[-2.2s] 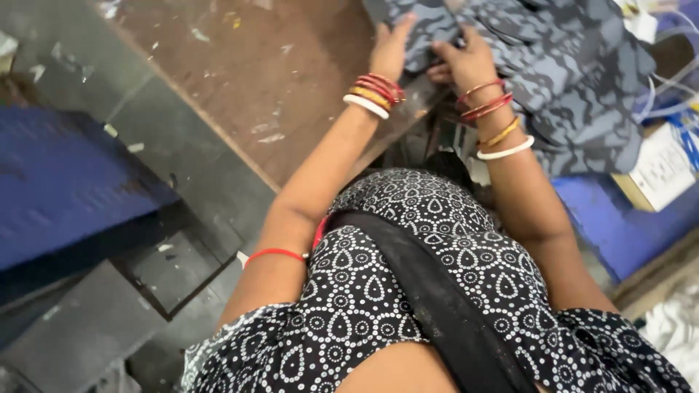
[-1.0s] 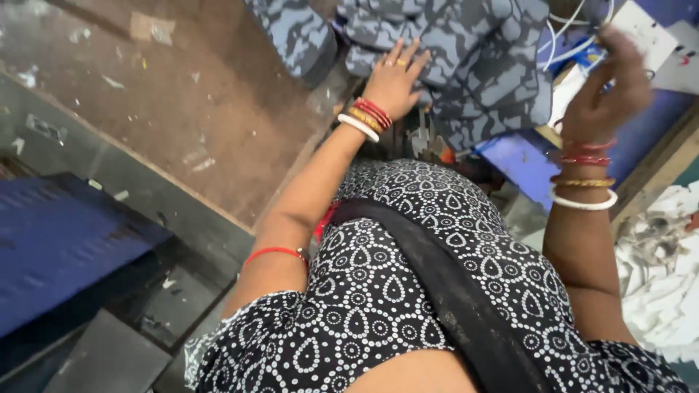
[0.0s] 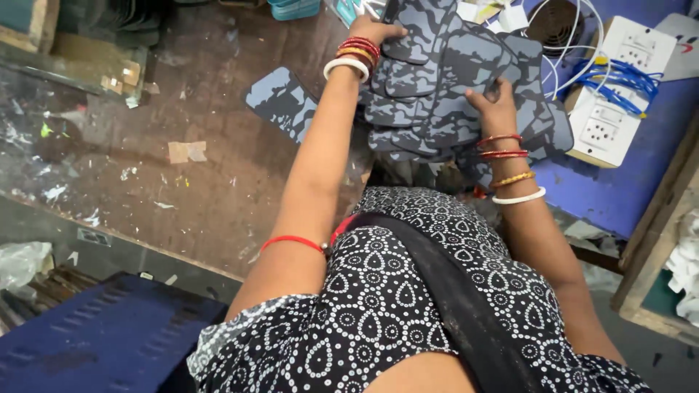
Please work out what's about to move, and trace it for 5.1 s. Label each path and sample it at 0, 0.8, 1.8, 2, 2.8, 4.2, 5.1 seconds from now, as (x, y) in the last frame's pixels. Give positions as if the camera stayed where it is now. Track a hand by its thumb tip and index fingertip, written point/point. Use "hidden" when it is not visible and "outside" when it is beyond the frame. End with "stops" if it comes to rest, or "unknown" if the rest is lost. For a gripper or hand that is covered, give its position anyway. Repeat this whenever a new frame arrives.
bunch of grey camouflage fabric pieces: (481, 79) (530, 92) (426, 56) (424, 41) (355, 157) (304, 203) (301, 197)
left hand: (403, 36)/(382, 19) (389, 21)/(372, 13) (410, 20)/(393, 2) (408, 46)/(406, 10) (364, 177)/(348, 154) (280, 218)/(238, 207) (275, 217)/(280, 190)
right hand: (467, 94)/(490, 79) (542, 100)/(558, 79) (443, 71)/(449, 53) (437, 79)/(442, 54) (377, 192)/(374, 157) (348, 189)/(338, 157) (328, 190)/(305, 177)

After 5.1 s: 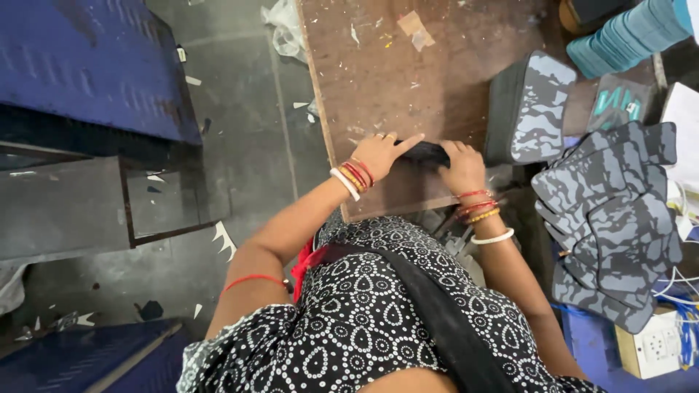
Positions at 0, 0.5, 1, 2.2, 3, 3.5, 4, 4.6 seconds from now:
bunch of grey camouflage fabric pieces: (424, 154) (411, 159) (419, 152) (419, 153) (414, 156) (425, 153) (510, 118) (495, 102)
left hand: (391, 153)/(423, 133) (379, 162)/(377, 132) (393, 154)/(390, 123) (378, 147)/(380, 143) (379, 161)/(385, 139) (383, 156)/(391, 135) (439, 90)/(435, 89) (468, 97)/(437, 89)
right hand: (442, 167)/(439, 143) (441, 175)/(455, 152) (446, 173)/(469, 143) (399, 129)/(397, 115) (449, 168)/(454, 143) (452, 186)/(460, 167) (514, 132)/(526, 114) (498, 122)/(500, 118)

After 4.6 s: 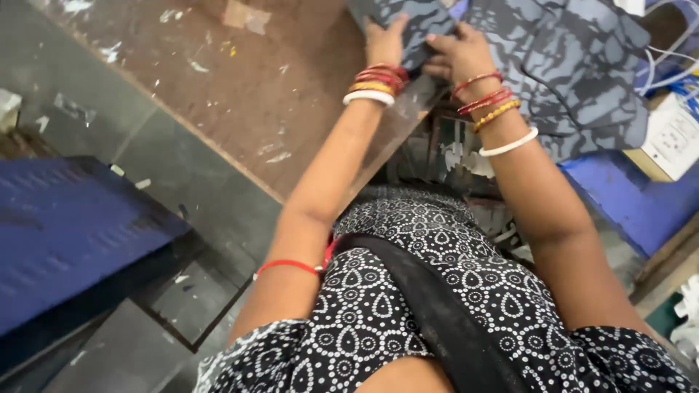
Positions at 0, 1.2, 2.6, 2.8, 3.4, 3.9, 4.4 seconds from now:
bunch of grey camouflage fabric pieces: (418, 22) outside stops
bunch of grey camouflage fabric pieces: hidden (566, 61) outside outside outside outside (578, 93)
camouflage piece with black back marked 1100: hidden hidden (497, 53) (564, 32) outside outside outside
left hand: (402, 12)/(368, 13) (487, 67)/(486, 50) (489, 25)/(490, 32) (561, 5)/(557, 9) (687, 83)/outside (649, 161)/(662, 159) (490, 59)/(491, 43)
right hand: (438, 37)/(442, 28) (570, 75)/(587, 73) outside outside outside outside (585, 101)/(594, 99)

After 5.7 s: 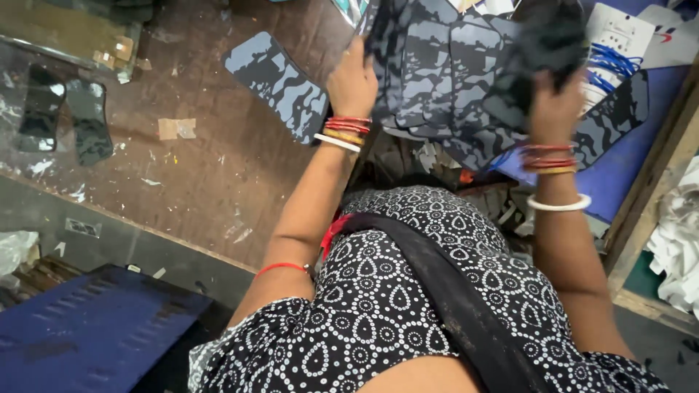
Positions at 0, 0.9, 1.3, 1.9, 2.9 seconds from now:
bunch of grey camouflage fabric pieces: (535, 60) (498, 55) (536, 67) (608, 78) (497, 65)
bunch of grey camouflage fabric pieces: (391, 49) (425, 62) (438, 47) (505, 18) (406, 66)
left hand: (374, 60)/(362, 40) (414, 63)/(398, 51) (442, 34)/(431, 30) (474, 30)/(485, 9) (406, 94)/(400, 79)
right hand: (532, 81)/(553, 64) (500, 69)/(521, 51) (541, 65)/(558, 61) (610, 90)/(631, 73) (497, 60)/(527, 54)

